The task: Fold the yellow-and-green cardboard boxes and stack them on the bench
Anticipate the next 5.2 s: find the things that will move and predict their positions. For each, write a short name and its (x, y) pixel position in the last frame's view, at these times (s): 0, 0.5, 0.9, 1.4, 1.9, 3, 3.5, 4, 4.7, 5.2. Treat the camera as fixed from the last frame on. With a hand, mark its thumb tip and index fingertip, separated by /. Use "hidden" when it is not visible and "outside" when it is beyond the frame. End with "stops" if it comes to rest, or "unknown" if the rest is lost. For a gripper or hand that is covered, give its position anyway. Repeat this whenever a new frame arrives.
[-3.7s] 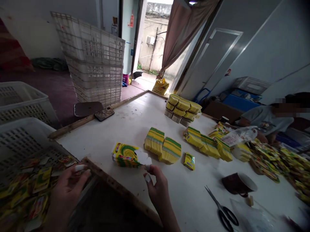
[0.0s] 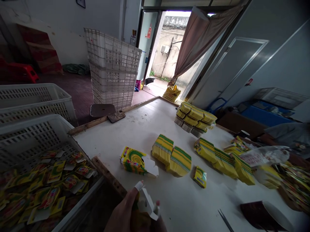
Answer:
yellow-and-green cardboard box: (143, 209) (148, 213) (136, 213) (137, 206) (138, 213) hidden hidden hidden hidden hidden
yellow-and-green cardboard box: (136, 159) (136, 159) (136, 159) (136, 159) (136, 159) (134, 156) (111, 190) (131, 192) (134, 201) (150, 211)
left hand: (141, 225)/(139, 187) (140, 209)/(144, 213) (139, 212)/(140, 188) (130, 219)/(140, 196) (141, 230)/(146, 205) (118, 183)/(122, 181) (105, 179)/(117, 180) (127, 188)/(131, 186) (139, 203)/(129, 180) (148, 226)/(148, 194)

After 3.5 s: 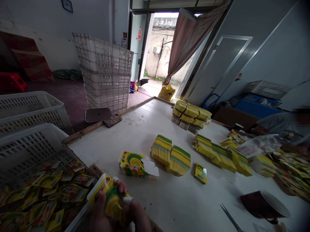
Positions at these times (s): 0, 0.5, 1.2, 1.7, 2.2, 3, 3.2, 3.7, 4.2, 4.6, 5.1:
yellow-and-green cardboard box: (110, 198) (132, 198) (136, 206) (153, 215) (149, 211) (141, 218) (145, 206) (140, 215) (138, 207) (138, 203) hidden
left hand: (104, 188)/(117, 187) (128, 194)/(132, 192) (142, 207)/(130, 184) (152, 231)/(150, 197) (149, 224)/(143, 199) (142, 219)/(141, 195) (138, 220)/(139, 194) (138, 231)/(139, 206) (135, 225)/(138, 198) (137, 211)/(134, 189) (114, 186)/(117, 179)

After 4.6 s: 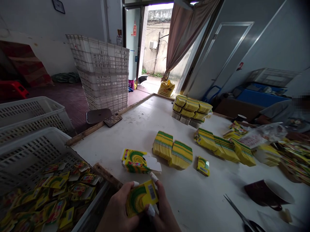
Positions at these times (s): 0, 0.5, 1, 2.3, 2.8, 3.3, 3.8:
yellow-and-green cardboard box: (138, 159) (136, 158) (111, 193) (139, 195) (143, 202) (147, 208) (142, 201)
left hand: (142, 204)/(137, 184) (117, 182)/(121, 176) (103, 186)/(118, 181) (147, 203)/(132, 180) unknown
right hand: (150, 203)/(153, 178) (148, 168)/(144, 156) (123, 206)/(128, 188) unknown

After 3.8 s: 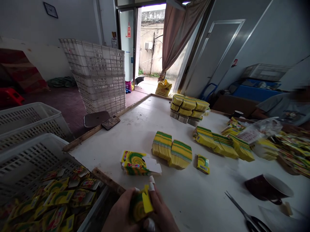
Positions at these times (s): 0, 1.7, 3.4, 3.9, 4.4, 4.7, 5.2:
yellow-and-green cardboard box: (138, 160) (124, 193) (140, 197) (148, 212) (152, 209) (145, 216) (143, 206)
left hand: (144, 212)/(140, 193) (127, 199)/(126, 182) (149, 205)/(132, 181) unknown
right hand: (147, 216)/(149, 186) (130, 228)/(132, 198) (154, 212)/(152, 198) (156, 210)/(144, 211) (148, 202)/(142, 196) (150, 211)/(144, 192) (152, 216)/(143, 208)

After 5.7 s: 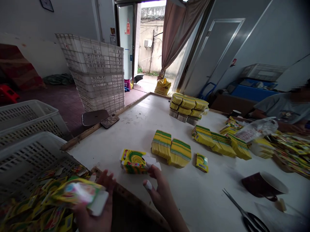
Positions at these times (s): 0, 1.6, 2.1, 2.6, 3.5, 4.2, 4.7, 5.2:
yellow-and-green cardboard box: (137, 159) (144, 208) (152, 208) (151, 205) (142, 209) (73, 192) hidden hidden
yellow-and-green cardboard box: hidden (138, 159) (138, 159) (138, 159) (138, 159) (137, 159) (133, 166) (127, 190)
left hand: (85, 202)/(102, 177) (142, 230)/(142, 191) (154, 218)/(144, 189) (148, 214)/(141, 193) (144, 220)/(143, 195) (74, 200)/(100, 179) (110, 188)/(117, 178) (116, 193)/(124, 183)
right hand: (144, 183)/(146, 166) (146, 221)/(145, 221) (165, 201)/(154, 192) (163, 200)/(148, 196) (143, 221)/(140, 198) (146, 177)/(147, 162) (143, 182)/(143, 166) (131, 214)/(135, 196)

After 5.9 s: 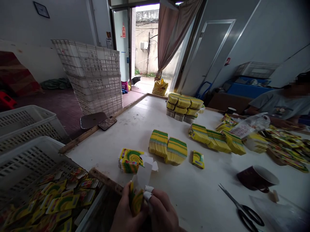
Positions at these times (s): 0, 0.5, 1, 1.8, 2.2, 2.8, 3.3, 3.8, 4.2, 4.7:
yellow-and-green cardboard box: (138, 192) (147, 206) (150, 204) (141, 208) (136, 198) (138, 204) (140, 207) (137, 194) stops
left hand: (146, 201)/(133, 181) (149, 217)/(140, 193) (148, 211)/(148, 200) (142, 222)/(142, 189) (136, 213)/(134, 184) (142, 217)/(145, 198) (142, 225)/(142, 194) (130, 186)/(127, 180) (133, 189)/(130, 182) (134, 189)/(130, 184)
right hand: (147, 203)/(142, 197) (152, 191)/(141, 201) (146, 200)/(141, 192) (144, 223)/(139, 219) (135, 216)/(134, 192) (139, 211)/(136, 206) (143, 226)/(139, 216) (142, 213)/(143, 199) (149, 199)/(147, 191) (146, 208)/(147, 191)

